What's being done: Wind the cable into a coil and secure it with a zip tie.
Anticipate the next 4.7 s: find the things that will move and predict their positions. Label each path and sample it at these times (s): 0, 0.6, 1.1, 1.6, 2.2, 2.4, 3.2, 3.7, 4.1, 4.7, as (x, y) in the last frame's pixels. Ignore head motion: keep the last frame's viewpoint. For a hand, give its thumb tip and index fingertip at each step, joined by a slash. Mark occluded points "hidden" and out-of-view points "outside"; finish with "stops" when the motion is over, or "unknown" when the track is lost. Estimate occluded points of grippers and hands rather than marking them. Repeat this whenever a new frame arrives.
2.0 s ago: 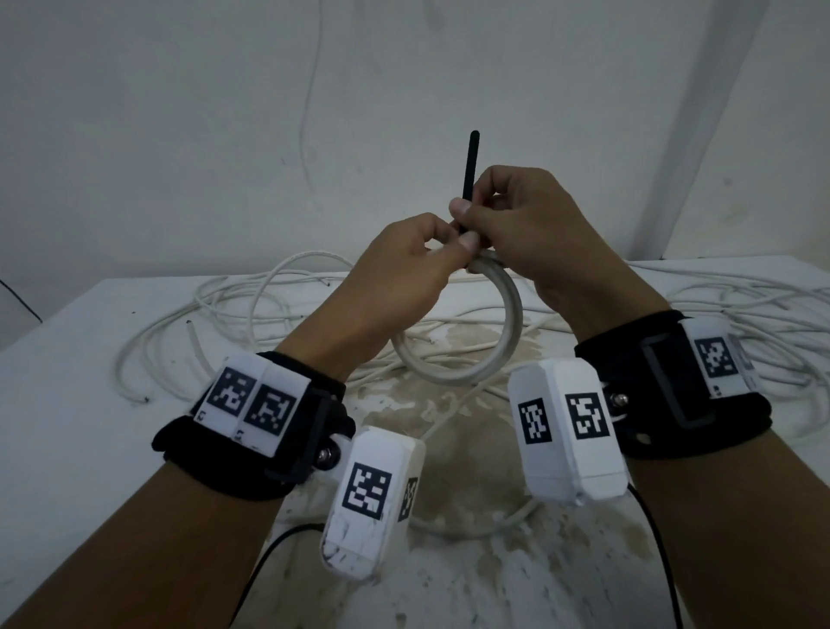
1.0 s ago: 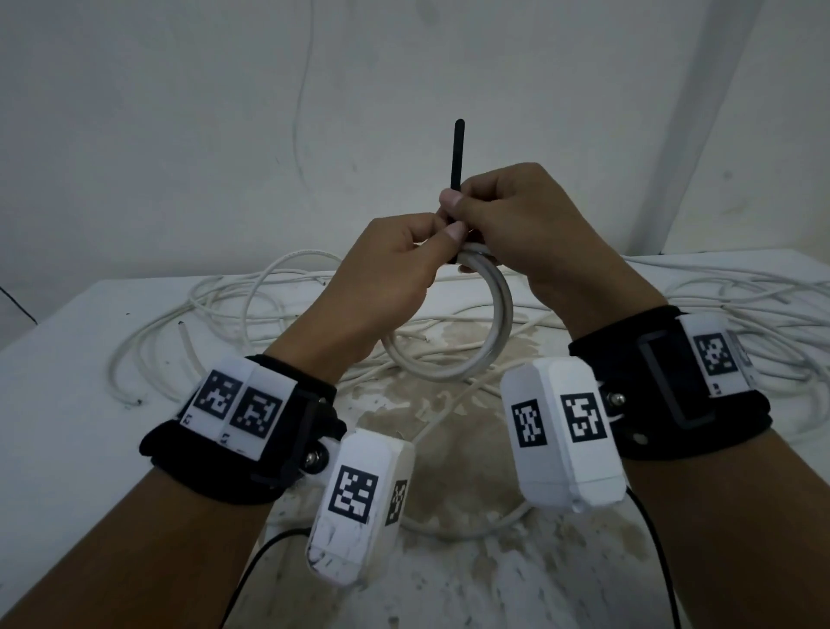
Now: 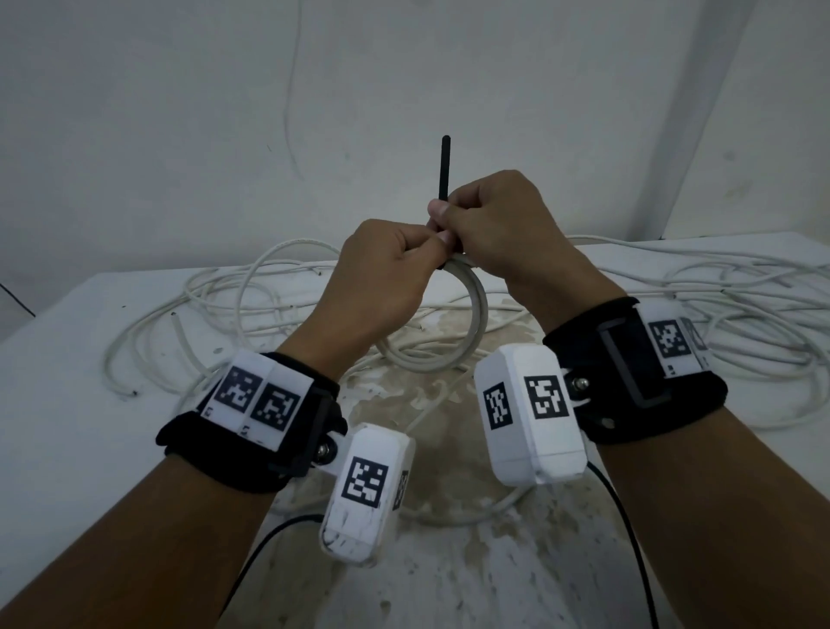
coiled white cable: (433, 315) (438, 322) (351, 243) (117, 235) (84, 264) (88, 286) (105, 292) stops
black zip tie: (444, 182) (448, 195) (382, 136) (186, 172) (124, 229) (126, 254) (155, 271) stops
white cable with frayed end: hidden hidden hidden hidden hidden hidden hidden hidden (433, 411) (499, 294)
left hand: (450, 225)/(455, 274) (440, 237)/(427, 289) (305, 152)/(324, 194) (29, 180)/(82, 201) (85, 337)/(89, 357) (94, 345)/(81, 367) (76, 361)/(56, 368) (306, 404)/(302, 392) (379, 456)/(360, 455) (365, 280)/(346, 296)
right hand: (431, 200)/(428, 233) (435, 212)/(433, 239) (361, 141)/(356, 170) (151, 166)/(148, 194) (107, 231)/(126, 233) (125, 266)/(130, 270) (136, 246)/(141, 248) (396, 323)/(407, 324) (465, 408)/(462, 401) (590, 346)/(580, 364)

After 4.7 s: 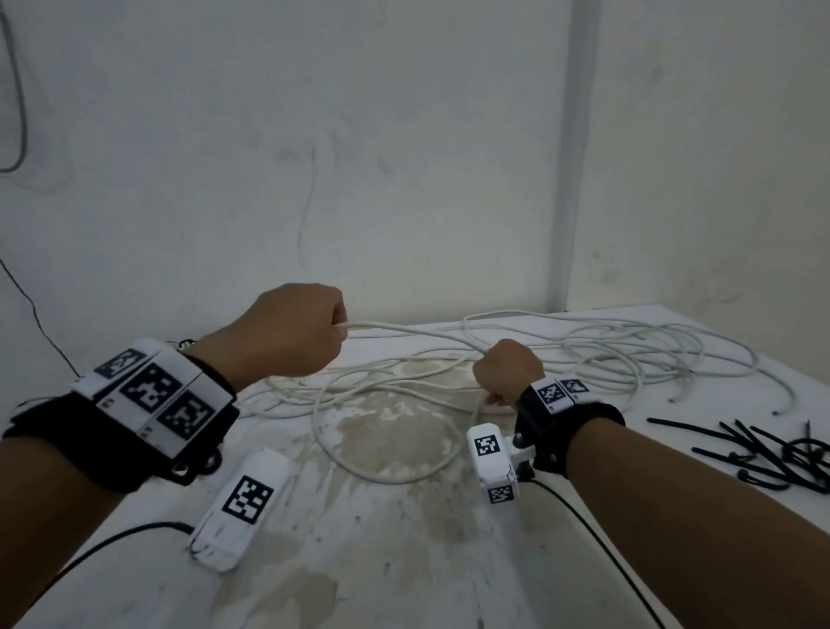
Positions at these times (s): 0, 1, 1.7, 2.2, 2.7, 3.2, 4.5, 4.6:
white cable with frayed end: (421, 333) (411, 349) (407, 357) (406, 346) (405, 361) (367, 338) (427, 327) (428, 333)
left hand: (349, 321)/(340, 329) (401, 340)/(391, 343) (355, 347)/(341, 356) (328, 316)/(352, 261) (285, 304)/(295, 290) (291, 191)/(308, 218) (385, 317)/(402, 314) (366, 315)/(378, 302)
right hand: (485, 368)/(483, 381) (411, 316)/(420, 328) unknown

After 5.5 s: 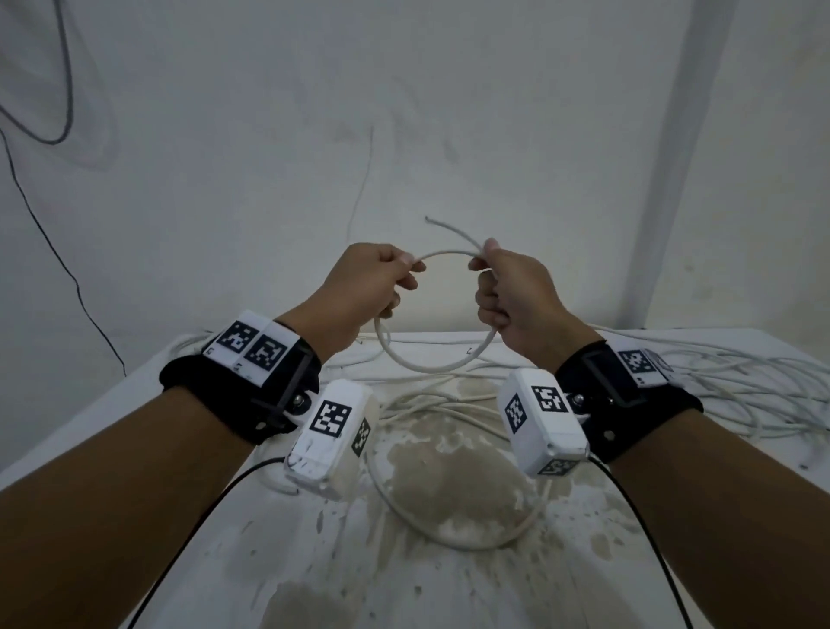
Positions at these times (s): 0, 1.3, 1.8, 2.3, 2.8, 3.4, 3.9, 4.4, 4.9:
white cable with frayed end: (436, 314) (446, 301) (415, 299) (410, 302) (412, 304) (424, 305) (426, 317) (425, 324) (484, 233)
left hand: (409, 257)/(423, 273) (433, 239)/(434, 253) (417, 234)/(414, 250) (425, 242)/(418, 252) (417, 239)/(419, 249) (431, 240)/(430, 252) (428, 245)/(424, 265) (424, 252)/(419, 270) (444, 299)/(456, 343)
right hand: (486, 244)/(472, 269) (492, 249)/(479, 261) (478, 239)/(472, 265) (426, 243)/(438, 247) (444, 252)/(431, 279) (436, 244)/(440, 272) (438, 265)/(431, 285) (434, 269)/(431, 294) (533, 193)/(521, 211)

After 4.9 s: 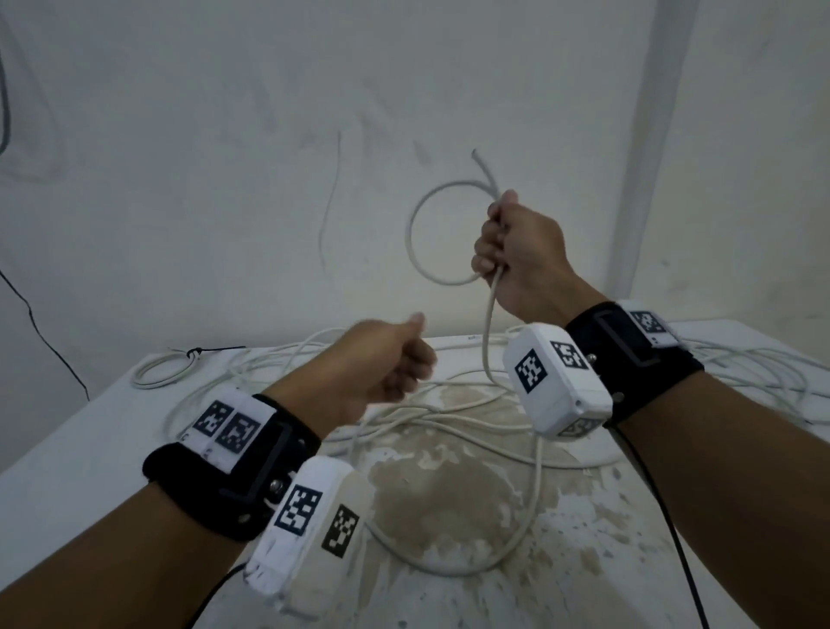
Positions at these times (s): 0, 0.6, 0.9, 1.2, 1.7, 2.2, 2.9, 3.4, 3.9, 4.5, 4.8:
white cable with frayed end: (456, 240) (526, 235) (501, 241) (432, 272) (412, 275) (421, 289) (414, 296) (407, 304) (415, 300) (418, 258) (436, 268)
left hand: (418, 312)/(432, 358) (462, 252)/(473, 256) (436, 234)/(459, 243) (381, 237)/(401, 242) (372, 227)/(392, 237) (429, 226)/(429, 250) (426, 223)/(425, 251) (412, 221)/(416, 248) (418, 237)/(397, 249) (362, 262)/(379, 273) (331, 247)/(358, 262)
right hand: (505, 197)/(494, 216) (595, 200)/(575, 215) (563, 210)/(545, 227) (480, 252)/(465, 272) (450, 249)/(442, 273) (461, 251)/(452, 276) (476, 237)/(465, 258) (441, 240)/(425, 285) (467, 231)/(455, 269) (486, 230)/(459, 260) (511, 242)/(483, 268)

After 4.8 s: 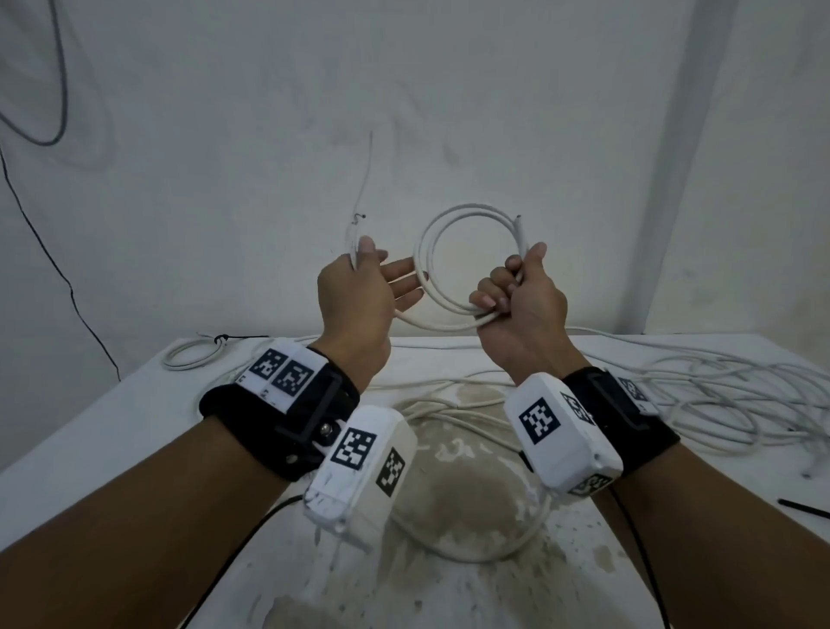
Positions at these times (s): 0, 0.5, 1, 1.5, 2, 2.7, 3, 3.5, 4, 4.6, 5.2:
white cable with frayed end: (464, 265) (460, 261) (471, 265) (456, 275) (440, 297) (426, 313) (424, 323) (426, 319) (424, 328) (437, 334) (544, 364)
left hand: (366, 240)/(390, 256) (386, 272)/(415, 274) (370, 271)/(404, 295) (411, 232)/(424, 274) (429, 229)/(456, 234) (430, 230)/(437, 262) (427, 243)/(427, 283) (424, 243)/(438, 273) (431, 261)/(410, 295) (451, 263)/(440, 280) (562, 292)/(555, 311)
right hand: (538, 243)/(511, 266) (531, 242)/(503, 264) (541, 234)/(519, 261) (507, 240)/(495, 278) (480, 248)/(483, 289) (459, 265)/(459, 294) (453, 280)/(463, 295) (452, 274)/(451, 293) (459, 261)/(445, 302) (463, 264)/(456, 302) (581, 295)/(559, 336)

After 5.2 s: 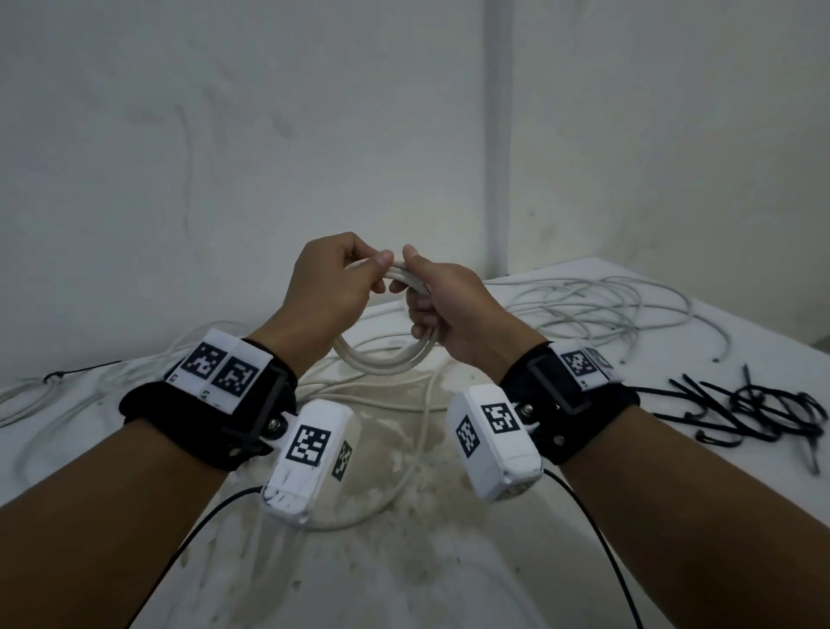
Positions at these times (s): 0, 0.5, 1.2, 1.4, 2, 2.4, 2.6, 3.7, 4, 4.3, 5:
white cable with frayed end: (385, 320) (488, 337) (539, 340) (522, 338) (475, 354) (347, 363) (300, 369) (301, 363) (301, 359) (276, 354) (286, 363)
black zip tie: (674, 393) (674, 393) (579, 374) (574, 388) (480, 346) (375, 332) (352, 338) (329, 329) (330, 312) (301, 323) (321, 311)
left hand: (386, 247)/(385, 267) (502, 273)/(497, 285) (552, 276)/(545, 291) (533, 273)/(526, 289) (482, 291)/(477, 305) (347, 302)/(343, 315) (296, 309)/(290, 322) (294, 309)/(295, 319) (290, 304)/(303, 310) (257, 300)/(270, 304) (267, 306)/(279, 312)
right hand: (405, 247)/(392, 290) (528, 266)/(498, 315) (637, 367)/(632, 373) (631, 369)/(635, 372) (528, 336)/(521, 343) (377, 324)/(348, 314) (323, 333)/(295, 320) (304, 308)/(299, 306) (297, 302)/(298, 288) (288, 336)/(271, 312) (284, 283)/(273, 264)

